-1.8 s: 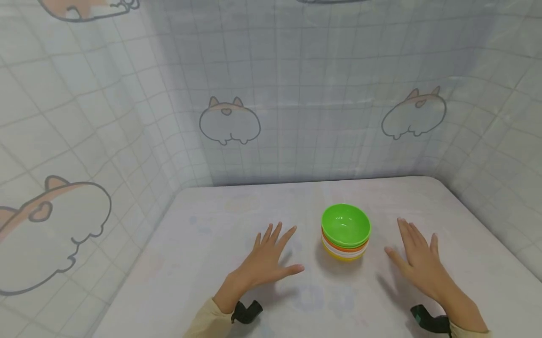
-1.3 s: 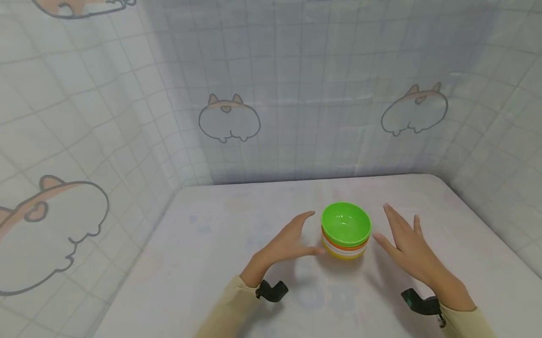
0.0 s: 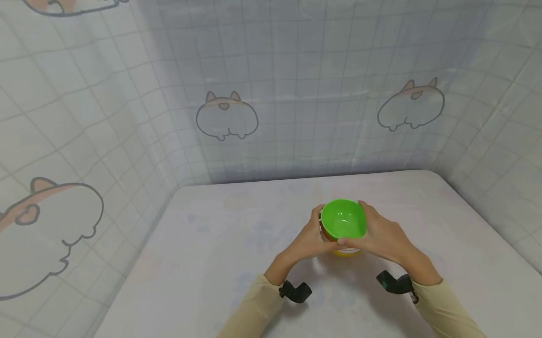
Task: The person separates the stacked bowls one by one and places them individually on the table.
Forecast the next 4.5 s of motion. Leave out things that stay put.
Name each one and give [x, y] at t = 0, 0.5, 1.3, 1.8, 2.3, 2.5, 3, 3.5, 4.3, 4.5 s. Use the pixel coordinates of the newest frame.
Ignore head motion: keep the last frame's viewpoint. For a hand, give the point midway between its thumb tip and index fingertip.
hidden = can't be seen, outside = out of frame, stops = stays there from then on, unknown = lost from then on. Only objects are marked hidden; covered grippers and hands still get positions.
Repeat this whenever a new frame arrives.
green plastic bowl: [344, 220] [344, 218] [347, 212] [347, 211] [348, 211] [348, 211] [351, 213] [352, 212] [383, 192] [397, 192]
left hand: [330, 224] [330, 222] [334, 219] stops
right hand: [344, 222] [343, 219] [346, 212] [347, 210] [349, 211] [348, 212] [349, 215] [351, 211] [383, 194] [398, 194]

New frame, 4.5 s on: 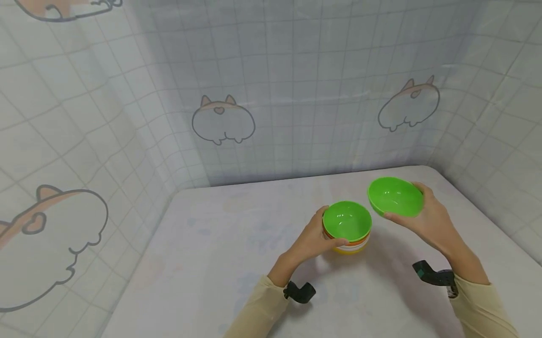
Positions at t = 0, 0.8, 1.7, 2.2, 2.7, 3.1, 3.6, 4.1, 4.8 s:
green plastic bowl: [395, 198] [398, 210] [403, 210] [399, 216] [402, 221] [408, 220] stops
right hand: [397, 199] [409, 212] [406, 220] [399, 227] [401, 229] [405, 222] [364, 212] [342, 224] [343, 225]

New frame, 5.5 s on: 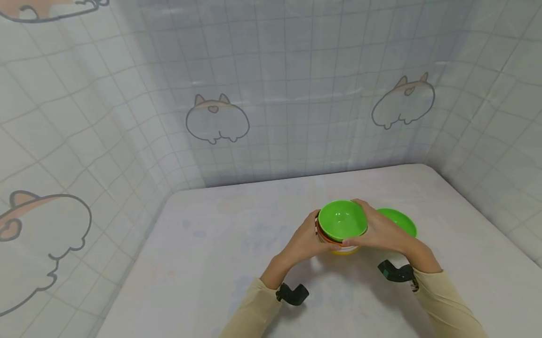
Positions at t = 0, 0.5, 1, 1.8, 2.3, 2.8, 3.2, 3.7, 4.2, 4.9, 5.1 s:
green plastic bowl: [343, 221] [350, 215] [363, 207] [387, 207] [415, 205] [438, 211] [443, 216] [442, 222] [438, 225] [432, 223] [432, 223]
right hand: [341, 222] [347, 217] [361, 207] [387, 206] [417, 206] [436, 212] [444, 218] [441, 224] [441, 227] stops

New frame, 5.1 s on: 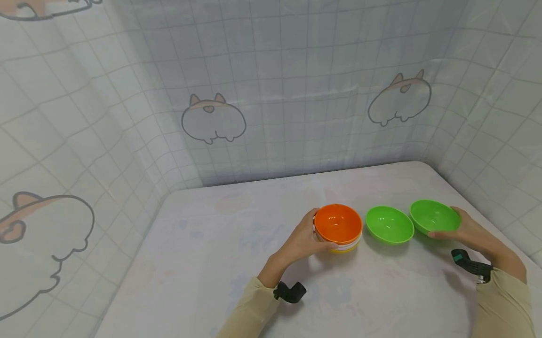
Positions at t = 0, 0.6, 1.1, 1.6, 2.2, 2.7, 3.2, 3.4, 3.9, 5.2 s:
right hand: [437, 221] [439, 199] [415, 188] [390, 192] [369, 200] [360, 203] [350, 208] [345, 212] [332, 222] [341, 216]

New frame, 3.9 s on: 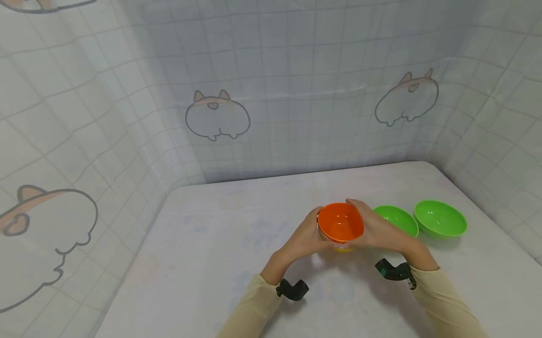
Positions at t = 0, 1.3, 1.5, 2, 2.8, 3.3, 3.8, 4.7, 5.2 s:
orange plastic bowl: [340, 223] [348, 216] [357, 218] [376, 221] [407, 245] [407, 258] [404, 262] [405, 266] [405, 268]
right hand: [337, 223] [347, 217] [354, 220] [373, 224] [403, 247] [406, 261] [402, 265] [402, 271] [409, 264]

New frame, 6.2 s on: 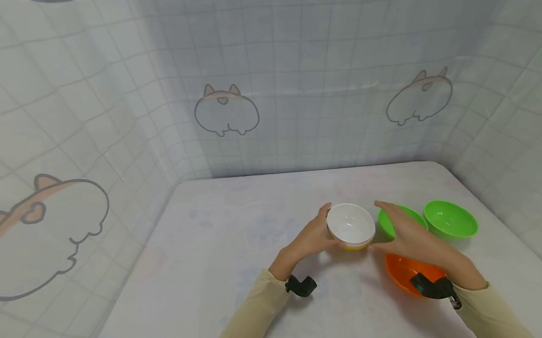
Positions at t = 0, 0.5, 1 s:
right hand: [366, 226] [347, 221] [345, 219]

